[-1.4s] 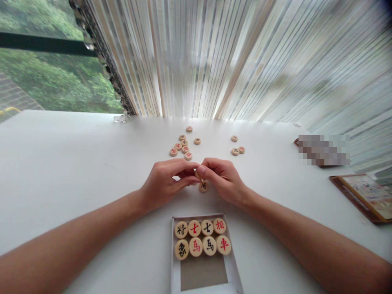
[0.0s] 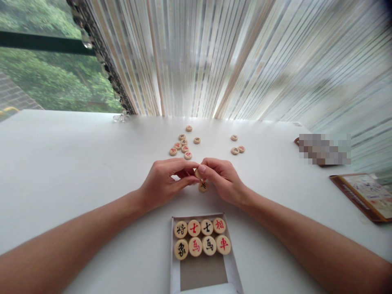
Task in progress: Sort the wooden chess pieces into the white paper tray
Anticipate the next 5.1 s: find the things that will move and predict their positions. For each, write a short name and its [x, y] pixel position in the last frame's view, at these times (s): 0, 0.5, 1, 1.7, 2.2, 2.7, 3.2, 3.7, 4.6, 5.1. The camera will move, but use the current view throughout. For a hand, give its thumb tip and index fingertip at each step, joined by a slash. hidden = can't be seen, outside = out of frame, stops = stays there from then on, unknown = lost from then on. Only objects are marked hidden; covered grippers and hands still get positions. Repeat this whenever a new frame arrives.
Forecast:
left hand: [201, 180]/[202, 172] [201, 178]/[202, 167] [199, 179]/[202, 172] [200, 178]/[202, 167] [201, 179]/[202, 168] [202, 180]/[202, 168] [202, 179]/[202, 168] [201, 180]/[203, 168] [199, 175]/[196, 172] [193, 178]/[195, 179]
right hand: [197, 166]/[203, 181] [201, 171]/[204, 180] [193, 171]/[206, 182] [200, 174]/[204, 180] [198, 174]/[203, 181] [202, 176]/[204, 181] [195, 175]/[203, 181] [201, 173]/[205, 181] [201, 170]/[198, 175] [196, 184]/[195, 178]

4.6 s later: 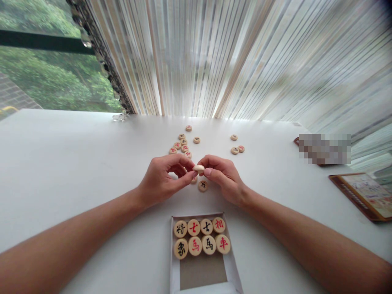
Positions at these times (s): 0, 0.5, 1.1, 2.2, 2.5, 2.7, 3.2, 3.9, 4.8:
wooden chess piece with black chariot character: [198, 168] [200, 176] [199, 283] [185, 269] [186, 268] [185, 269] [183, 268] [180, 267] [180, 267]
left hand: [198, 175]/[196, 172] [193, 177]/[195, 178] [188, 172]/[193, 172] [189, 174]/[196, 174] [190, 174]/[197, 175] [190, 174]/[197, 175] [191, 175]/[197, 175] [181, 159]/[186, 158] [170, 145]/[171, 141]
right hand: [201, 170]/[197, 174] [195, 183]/[194, 177] outside/[195, 284] [188, 281]/[186, 288] [183, 281]/[188, 291] [182, 281]/outside [180, 282]/outside [211, 156]/[214, 161] [204, 161]/[202, 165]

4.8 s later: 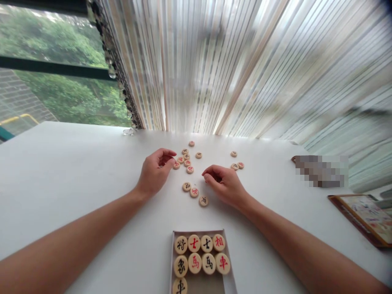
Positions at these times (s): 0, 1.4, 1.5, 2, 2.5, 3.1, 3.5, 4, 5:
left hand: [176, 160]/[176, 156] [178, 159]/[182, 163] [172, 155]/[179, 162] [171, 155]/[177, 164] stops
right hand: [206, 176]/[204, 180] [205, 171]/[204, 178] [209, 164]/[207, 174] [236, 150]/[220, 166] [201, 187]/[205, 196] [193, 197]/[198, 193] [195, 194]/[198, 191] [195, 195]/[199, 190] [202, 195]/[199, 189]

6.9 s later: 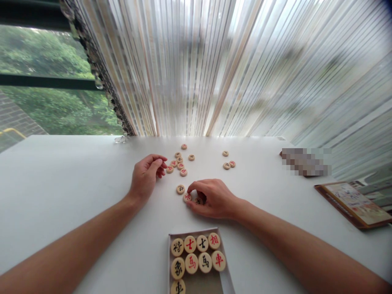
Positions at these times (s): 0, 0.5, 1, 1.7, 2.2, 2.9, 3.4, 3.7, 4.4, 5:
wooden chess piece with red character: [170, 170] [170, 171] [174, 177] [178, 184] stops
wooden chess piece with red character: [183, 172] [183, 172] [183, 172] [183, 172] [183, 173] [184, 178] [187, 180] stops
left hand: [163, 161]/[166, 161] [167, 164]/[168, 162] [170, 167]/[170, 164] [172, 168]/[173, 168] [173, 168]/[173, 168] [174, 169]/[174, 169] stops
right hand: [189, 202]/[189, 196] [201, 175]/[197, 182] [205, 173]/[199, 178] [193, 188]/[188, 184] [186, 197]/[179, 181] [187, 200]/[178, 188] [191, 189]/[185, 185] stops

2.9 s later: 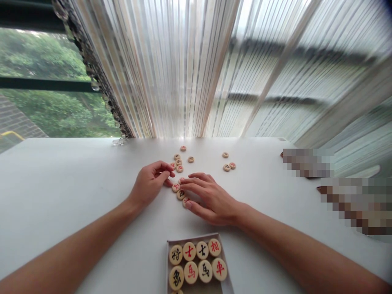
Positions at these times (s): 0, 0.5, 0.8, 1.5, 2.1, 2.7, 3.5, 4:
left hand: [172, 171]/[172, 171] [173, 173]/[173, 171] [172, 173]/[174, 172] [172, 173]/[175, 172] [174, 173]/[175, 173] [158, 163]/[161, 162] [173, 174]/[182, 167] [175, 176]/[179, 175]
right hand: [186, 204]/[177, 192] [190, 192]/[184, 187] [191, 194]/[184, 189] [190, 194]/[184, 189] [190, 194]/[184, 189] [225, 152]/[220, 152] [219, 158]/[215, 158] [219, 159]/[215, 160]

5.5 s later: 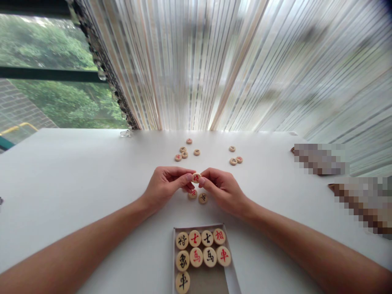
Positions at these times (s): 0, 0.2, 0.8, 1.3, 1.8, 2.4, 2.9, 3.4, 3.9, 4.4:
left hand: [198, 177]/[198, 173] [198, 178]/[199, 174] [199, 183]/[201, 178] [198, 181]/[201, 175] [201, 184]/[202, 180] [199, 178]/[199, 171] [201, 184]/[201, 171] [202, 189]/[206, 176] stops
right hand: [197, 179]/[198, 187] [197, 178]/[199, 187] [194, 186]/[198, 181] [198, 180]/[199, 181] [196, 184]/[199, 183] [198, 177]/[199, 179] [196, 182]/[197, 176] [194, 187]/[202, 186] [197, 183]/[195, 181] [197, 184]/[192, 182]

